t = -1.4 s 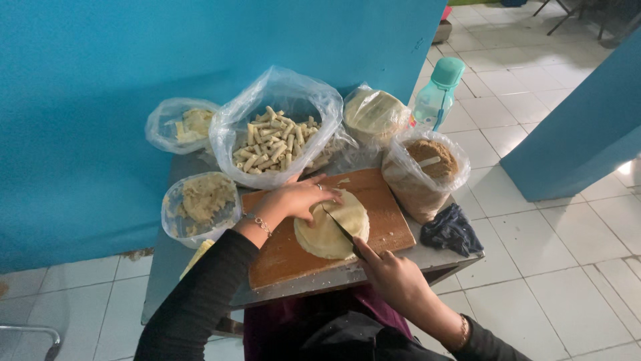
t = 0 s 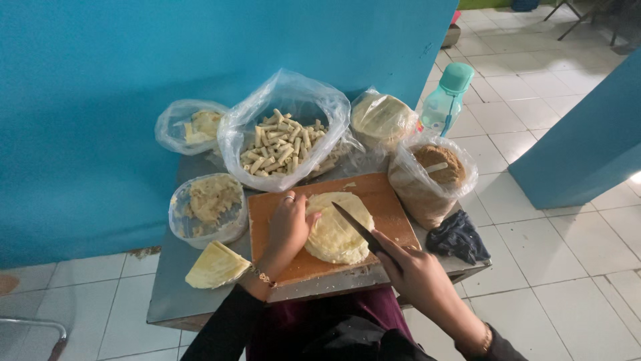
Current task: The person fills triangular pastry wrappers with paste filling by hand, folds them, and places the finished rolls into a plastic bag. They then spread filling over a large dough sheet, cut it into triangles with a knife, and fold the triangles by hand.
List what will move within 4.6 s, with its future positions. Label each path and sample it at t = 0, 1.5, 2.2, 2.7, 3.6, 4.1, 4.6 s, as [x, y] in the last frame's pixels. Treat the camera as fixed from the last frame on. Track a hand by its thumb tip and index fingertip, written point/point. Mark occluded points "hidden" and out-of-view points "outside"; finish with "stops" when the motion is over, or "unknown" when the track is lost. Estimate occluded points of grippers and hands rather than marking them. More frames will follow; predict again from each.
black-handled kitchen knife: [365, 234] [390, 282] [341, 261] [362, 227] [405, 179] [389, 178] [387, 192]
stack of pale pastry sheets: [339, 228] [338, 229] [303, 248] [309, 232] [358, 218] [356, 222] [355, 223]
left hand: [319, 215]/[305, 204] [317, 215]/[306, 205] [293, 250]/[271, 241] [309, 256]/[283, 251] [343, 200]/[342, 188] [338, 197]/[333, 188] [335, 200]/[330, 188]
right hand: [381, 261]/[376, 233] [421, 326]/[406, 282] [359, 292]/[354, 255] [370, 266]/[354, 249] [372, 230]/[390, 222] [366, 228]/[385, 227] [365, 229]/[385, 230]

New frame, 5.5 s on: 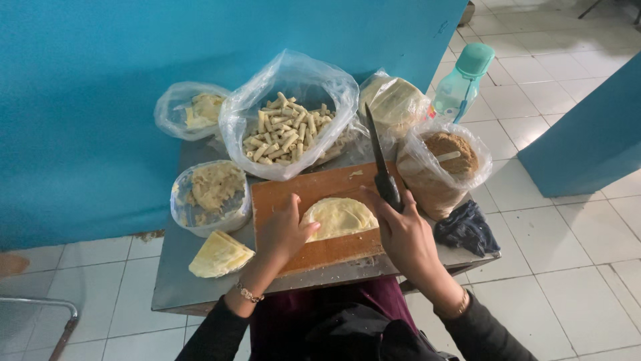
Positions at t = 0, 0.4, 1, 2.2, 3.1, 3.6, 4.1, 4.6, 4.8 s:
black-handled kitchen knife: [381, 165] [351, 231] [346, 234] [343, 227] [344, 233] [349, 244] [347, 242] [365, 183] [359, 179]
stack of pale pastry sheets: [340, 218] [336, 221] [337, 225] [339, 220] [337, 220] [328, 229] [329, 233] [295, 231] [305, 231]
left hand: [317, 224]/[295, 200] [324, 207]/[336, 195] [321, 222]/[348, 220] [324, 224]/[351, 216] [324, 226]/[350, 216] [326, 215]/[318, 193] [332, 232]/[316, 217] [300, 223]/[286, 212] [302, 228]/[292, 214]
right hand: [376, 219]/[371, 191] [363, 272]/[365, 228] [356, 269]/[357, 228] [358, 268]/[353, 229] [361, 276]/[358, 235] [363, 288]/[365, 250] [359, 287]/[362, 248] [382, 205]/[374, 178] [376, 207]/[376, 184]

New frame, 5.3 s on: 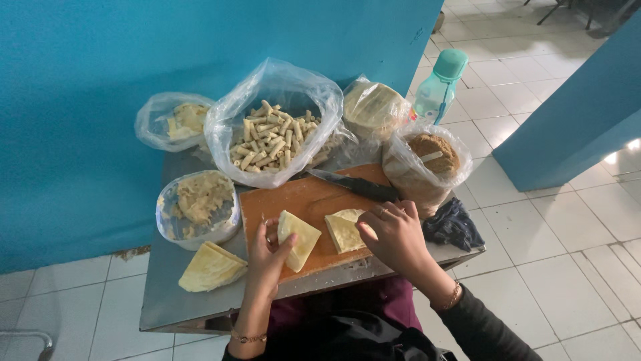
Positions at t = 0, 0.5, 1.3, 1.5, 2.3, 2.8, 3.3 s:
stack of pale pastry sheets: [347, 230] [345, 230] [347, 231] [347, 231] [346, 231] [346, 232] [360, 237]
left hand: [294, 235]/[284, 221] [297, 234]/[286, 219] [301, 236]/[291, 219] [299, 236]/[289, 219] [299, 239]/[287, 216] [297, 242]/[282, 227] [294, 244]/[274, 232]
right hand: [360, 227]/[364, 224] [345, 249]/[349, 244] [356, 228]/[361, 216] [357, 230]/[366, 221] [351, 228]/[357, 214] [351, 230]/[349, 214] [362, 236]/[355, 215]

